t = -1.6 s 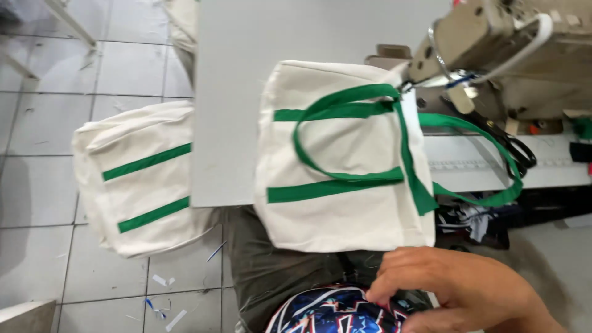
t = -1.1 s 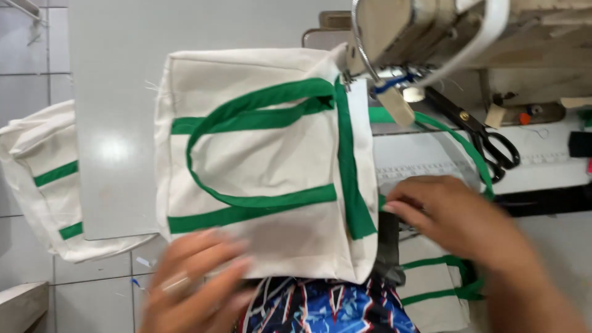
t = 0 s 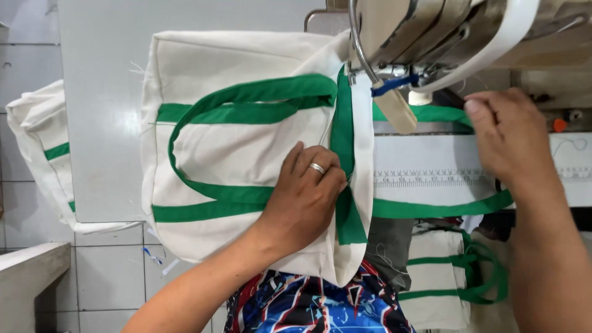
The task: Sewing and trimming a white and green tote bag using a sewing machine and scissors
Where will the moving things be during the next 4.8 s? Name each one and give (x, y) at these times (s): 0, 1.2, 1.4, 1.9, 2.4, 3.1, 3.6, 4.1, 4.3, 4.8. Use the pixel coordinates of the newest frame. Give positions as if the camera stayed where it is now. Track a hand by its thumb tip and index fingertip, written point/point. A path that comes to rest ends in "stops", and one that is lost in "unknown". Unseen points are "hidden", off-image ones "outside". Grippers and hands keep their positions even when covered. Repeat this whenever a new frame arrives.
black tailor's scissors: (495, 116) (492, 179) (520, 182) (527, 126) (515, 141) stops
left hand: (335, 180)/(338, 183) (350, 202)/(350, 205) (363, 280)/(349, 264) (345, 250)/(352, 210) (329, 210)/(339, 199) (335, 206)/(341, 208) (340, 216)/(346, 213) (328, 214)/(347, 207) (329, 212)/(346, 207) (343, 209)/(351, 207)
right hand: (470, 108)/(468, 99) (386, 201)/(414, 210) (463, 183)/(468, 192) (498, 113)/(520, 99) (357, 211)/(370, 217) (366, 213)/(369, 219) (362, 216)/(359, 197) (367, 217)/(364, 195) (370, 215)/(369, 196) (369, 217)/(371, 196)

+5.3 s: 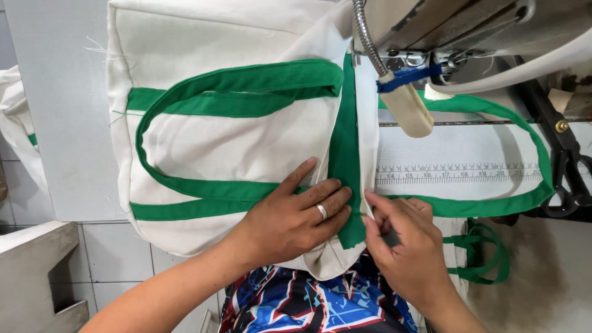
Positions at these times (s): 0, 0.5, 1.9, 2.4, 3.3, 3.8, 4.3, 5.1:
white tote bag with green handles: (245, 137) (240, 135) (242, 143) (244, 144) (240, 130) (240, 124) (241, 118) (240, 128)
left hand: (337, 219)/(347, 210) (334, 234)/(343, 218) (360, 184)/(361, 153) (358, 188)/(356, 160) (357, 173)/(351, 133) (357, 163)/(354, 114) (358, 152)/(356, 99) (317, 210)/(310, 222)
right hand: (367, 217)/(365, 194) (358, 217)/(353, 190) (365, 182)/(372, 148) (365, 189)/(372, 164) (358, 157)/(361, 94) (360, 148)/(363, 80) (363, 136)/(364, 70) (349, 239)/(341, 227)

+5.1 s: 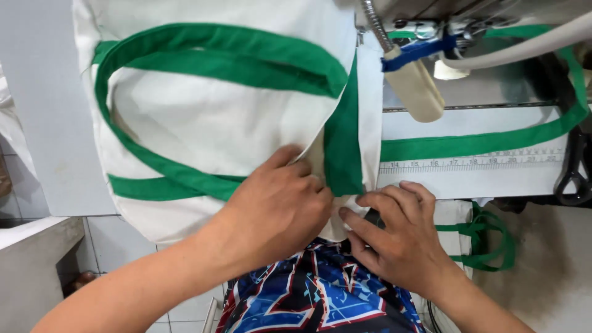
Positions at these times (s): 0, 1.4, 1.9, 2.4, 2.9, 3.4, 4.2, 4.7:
left hand: (318, 196)/(311, 209) (330, 183)/(328, 180) (321, 185)/(337, 173) (324, 181)/(326, 187) (350, 187)/(338, 193) (349, 182)/(340, 183) (346, 160)/(344, 134) (350, 161)/(351, 140)
right hand: (352, 226)/(344, 215) (355, 196)/(364, 200) (372, 198)/(373, 199) (364, 185)/(365, 179) (364, 190)/(362, 179) (365, 187)/(359, 177) (367, 193)/(361, 180) (366, 192)/(359, 181)

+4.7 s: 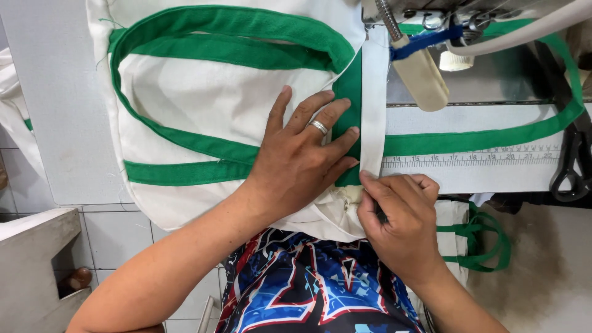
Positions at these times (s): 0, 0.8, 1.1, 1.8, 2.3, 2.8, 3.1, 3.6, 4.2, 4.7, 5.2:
white tote bag with green handles: (245, 106) (243, 105) (239, 103) (235, 89) (233, 80) (233, 74) (234, 73) (233, 65) (224, 54) (227, 55) (228, 59)
left hand: (352, 157)/(353, 136) (361, 165)/(366, 106) (359, 164)/(363, 106) (365, 134)/(360, 77) (362, 122)/(361, 56) (350, 122)/(359, 96) (348, 122)/(358, 96) (346, 117)/(356, 93) (334, 115)/(338, 104) (350, 85)/(347, 78) (354, 76)/(348, 81)
right hand: (367, 187)/(361, 176) (369, 136)/(373, 96) (362, 144)/(370, 89) (365, 133)/(370, 59) (367, 121)/(373, 43) (364, 115)/(373, 55) (361, 116)/(373, 71) (362, 111)/(373, 60) (361, 123)/(368, 108) (374, 109)/(383, 76) (368, 62)/(371, 60)

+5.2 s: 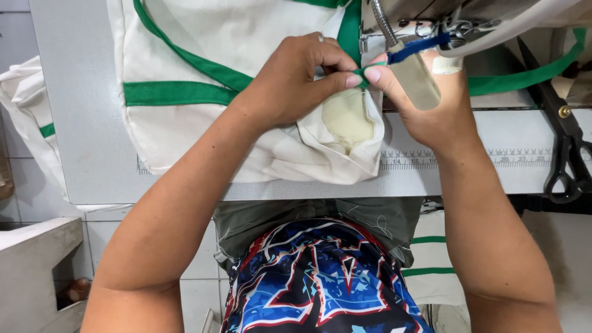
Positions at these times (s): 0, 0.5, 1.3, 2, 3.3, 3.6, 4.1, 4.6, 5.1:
white tote bag with green handles: (245, 65) (244, 71) (244, 74) (244, 74) (251, 77) (254, 76) (252, 75) stops
left hand: (359, 79)/(354, 85) (356, 78)/(347, 82) (341, 80)/(354, 79) (347, 117)/(344, 111) (352, 111)/(346, 109) (345, 118)/(350, 111) (344, 126)/(356, 101) stops
right hand: (372, 67)/(374, 65) (373, 76)/(375, 68) (370, 80)/(374, 79) (360, 127)/(372, 101) (367, 124)/(360, 122) (366, 125)/(360, 121) (367, 127)/(361, 121) (377, 124)/(377, 110) (371, 130)/(363, 117)

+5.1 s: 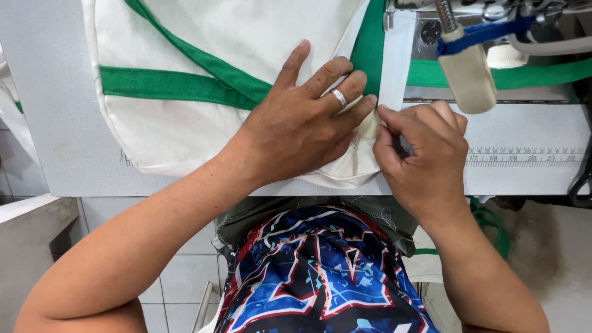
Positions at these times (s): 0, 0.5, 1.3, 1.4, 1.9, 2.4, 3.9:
white tote bag with green handles: (245, 60) (249, 61) (244, 59) (244, 58) (245, 54) (240, 50) (235, 44)
left hand: (356, 122)/(369, 99) (360, 128)/(381, 106) (356, 127)/(377, 104) (356, 125)/(377, 101) (356, 117)/(377, 91) (358, 108)/(375, 81) (362, 83)/(385, 43)
right hand: (386, 127)/(377, 111) (408, 135)/(397, 128) (380, 122)/(390, 83) (382, 119)/(392, 81) (386, 112)/(395, 66) (390, 105)/(396, 56) (395, 72)/(400, 19)

